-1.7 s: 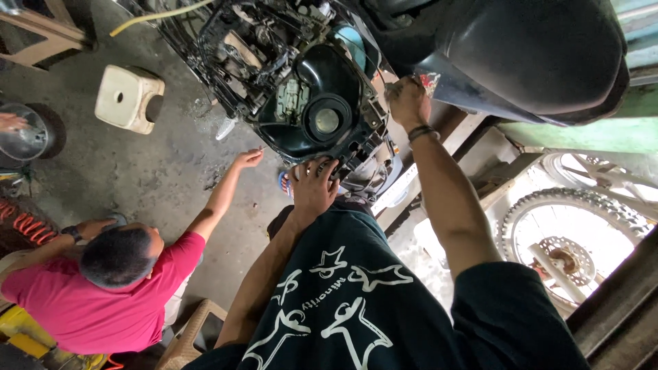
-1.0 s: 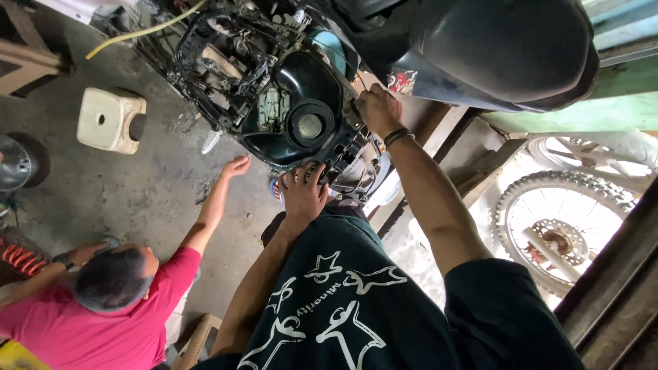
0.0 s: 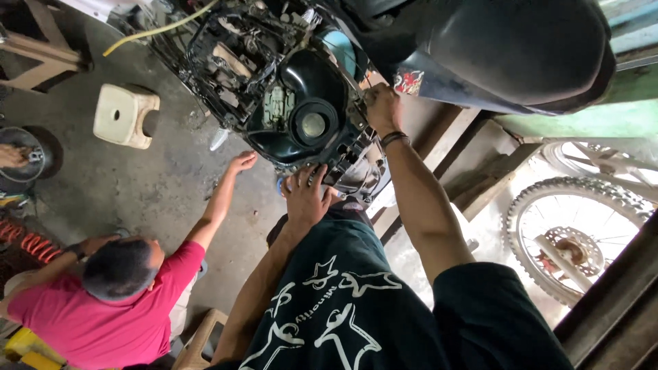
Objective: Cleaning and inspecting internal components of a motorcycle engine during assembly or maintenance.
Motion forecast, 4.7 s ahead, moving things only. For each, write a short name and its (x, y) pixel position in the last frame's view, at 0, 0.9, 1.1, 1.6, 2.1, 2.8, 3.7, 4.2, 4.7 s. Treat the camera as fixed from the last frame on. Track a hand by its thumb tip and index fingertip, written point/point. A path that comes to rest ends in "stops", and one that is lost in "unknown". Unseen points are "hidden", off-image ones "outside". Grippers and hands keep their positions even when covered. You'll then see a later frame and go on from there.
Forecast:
right hand: (365, 96)/(369, 95) (368, 111)/(364, 110) (373, 105)/(374, 104) (367, 107)/(368, 109) (369, 100)/(376, 101) (372, 114)/(375, 116) (376, 107)/(384, 109) (378, 98)/(378, 97) (365, 108)/(366, 104)

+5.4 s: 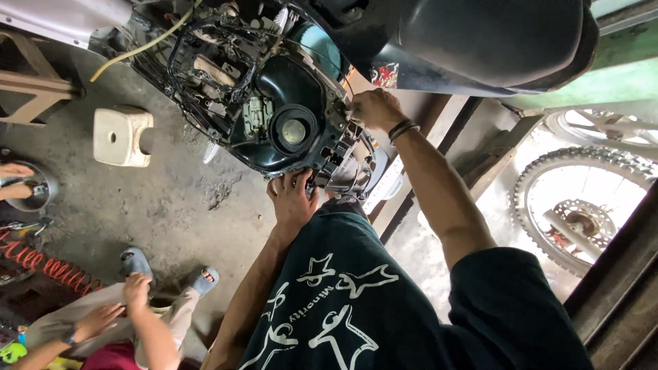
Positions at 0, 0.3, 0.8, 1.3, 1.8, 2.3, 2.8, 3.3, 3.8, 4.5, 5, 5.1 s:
dirty grey rag: (352, 109) (337, 102) (333, 105) (258, 138) (338, 156) (347, 115) (190, 88) (131, 158) (73, 211) (11, 282) (57, 269) (64, 267)
left hand: (316, 189)/(310, 170) (317, 189)/(309, 171) (319, 189)/(309, 173) (236, 208)/(235, 214) (182, 247)/(180, 242) (186, 249)/(192, 256) (174, 208)/(168, 199) (144, 220)/(143, 213) (90, 244)/(103, 244) (36, 279)/(33, 286) (68, 259)/(71, 264) (77, 257)/(83, 261)
right hand: (351, 114)/(352, 113) (338, 102)/(339, 95) (328, 107)/(331, 100) (259, 144)/(255, 124) (344, 151)/(350, 142) (372, 118)/(367, 97) (193, 89)/(203, 71) (131, 149)/(129, 139) (74, 216)/(75, 207) (7, 280)/(10, 279) (30, 273)/(41, 273) (31, 272)/(41, 273)

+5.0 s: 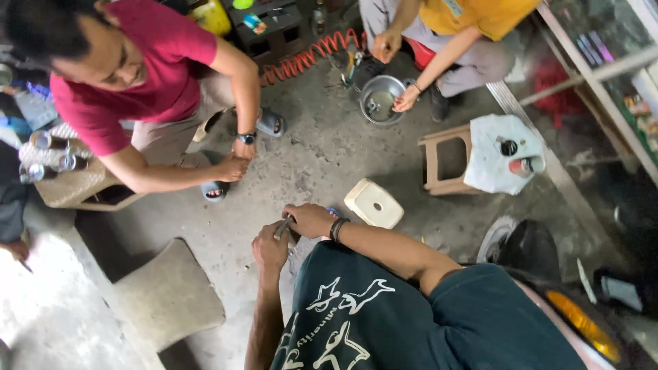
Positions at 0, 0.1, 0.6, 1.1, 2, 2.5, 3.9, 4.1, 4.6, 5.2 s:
dirty grey rag: (283, 226) (281, 235) (269, 258) (279, 265) (315, 287) (309, 287) (318, 296) (326, 307) (345, 316) (351, 342)
small cream plastic stool: (373, 205) (373, 205) (373, 205) (373, 205) (373, 205) (370, 209) (362, 262) stops
left hand: (287, 231)/(283, 223) (285, 238)/(280, 231) (274, 266)/(268, 265) (282, 271)/(282, 272) (321, 289)/(321, 292) (317, 284)/(315, 286) (328, 291)/(326, 295) (336, 308)/(332, 311) (355, 322)/(350, 325) (353, 352)/(359, 362)
right hand: (290, 223)/(286, 218) (289, 229)/(285, 225) (276, 254)/(274, 255) (279, 257)/(278, 256) (307, 254)/(304, 253) (365, 217)/(366, 212) (278, 309)/(269, 309) (294, 328)/(287, 331) (354, 316)/(349, 319) (354, 342)/(358, 339)

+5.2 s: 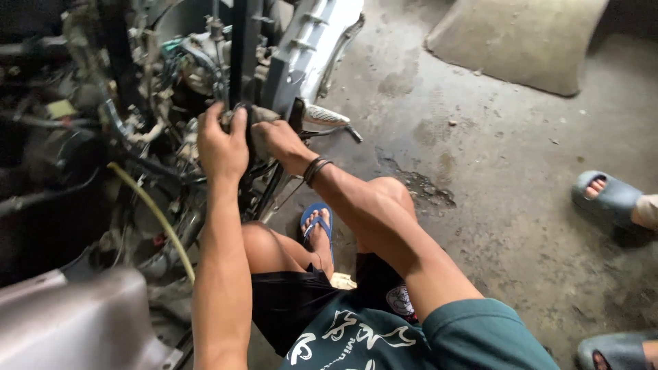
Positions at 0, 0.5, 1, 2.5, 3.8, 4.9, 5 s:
dirty grey rag: (257, 125) (263, 98) (269, 79) (278, 53) (282, 27) outside outside
left hand: (243, 110)/(223, 104) (239, 109)/(223, 107) (240, 107)/(226, 107) (249, 112)/(232, 112) (250, 108)/(237, 113) (255, 106)/(242, 106) (255, 103)/(240, 109)
right hand: (251, 129)/(248, 137) (259, 104)/(256, 108) (265, 76)/(263, 81) (270, 79)/(273, 61) (294, 11)/(271, 14) outside outside

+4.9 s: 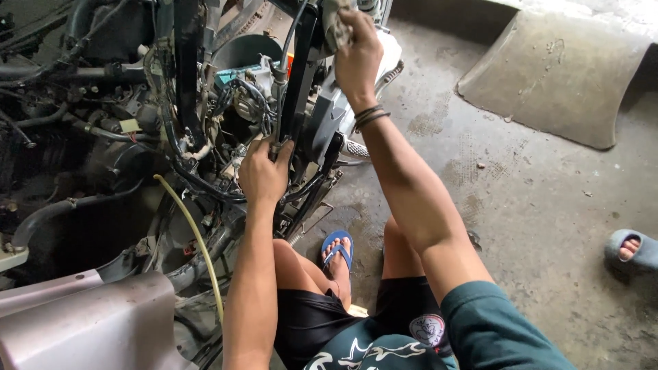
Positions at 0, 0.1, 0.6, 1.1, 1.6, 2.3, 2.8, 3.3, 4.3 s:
dirty grey rag: (336, 23) (331, 36) (369, 70) (356, 136) (431, 120) (401, 118) (338, 108) (357, 108) hidden
left hand: (293, 143)/(279, 141) (293, 140)/(277, 143) (289, 143)/(271, 137) (325, 158)/(319, 148) (278, 202)/(273, 194) (305, 175)/(298, 178) (300, 166)/(296, 168) (306, 163)/(301, 166) (326, 167)/(310, 164)
right hand: (339, 27)/(337, 15) (338, 37)/(331, 33) (381, 67)/(373, 56) (367, 127)/(362, 119) (442, 115)/(443, 111) (415, 108)/(409, 105) (341, 115)/(340, 114) (355, 101)/(368, 108) (309, 90)/(293, 82)

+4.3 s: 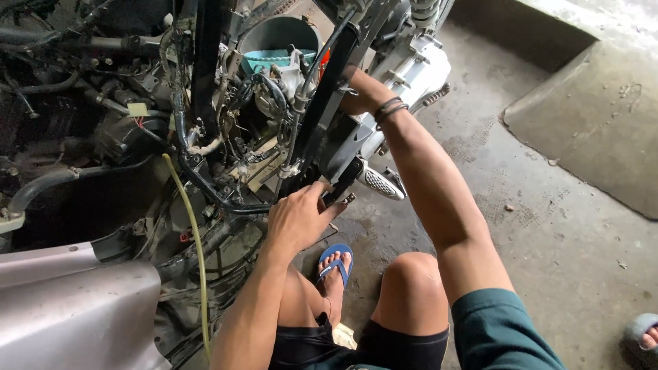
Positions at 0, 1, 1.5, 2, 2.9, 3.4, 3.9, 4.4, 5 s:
dirty grey rag: hidden hidden (403, 68) (361, 96) (409, 33) (452, 140) (447, 178) (255, 257) (238, 282)
left hand: (346, 203)/(330, 190) (356, 201)/(339, 186) (355, 200)/(343, 187) (361, 203)/(348, 187) (344, 212)/(333, 193) (333, 226)/(325, 207) (284, 235)/(270, 243) (275, 286)/(234, 224) (230, 277)/(227, 261)
right hand: (345, 100)/(330, 87) (341, 105)/(342, 105) (419, 38)/(410, 50) (369, 108)/(366, 104) (406, 44)/(405, 40) (463, 139)/(460, 129) (465, 176)/(461, 164) (274, 247)/(252, 238) (276, 272)/(279, 256)

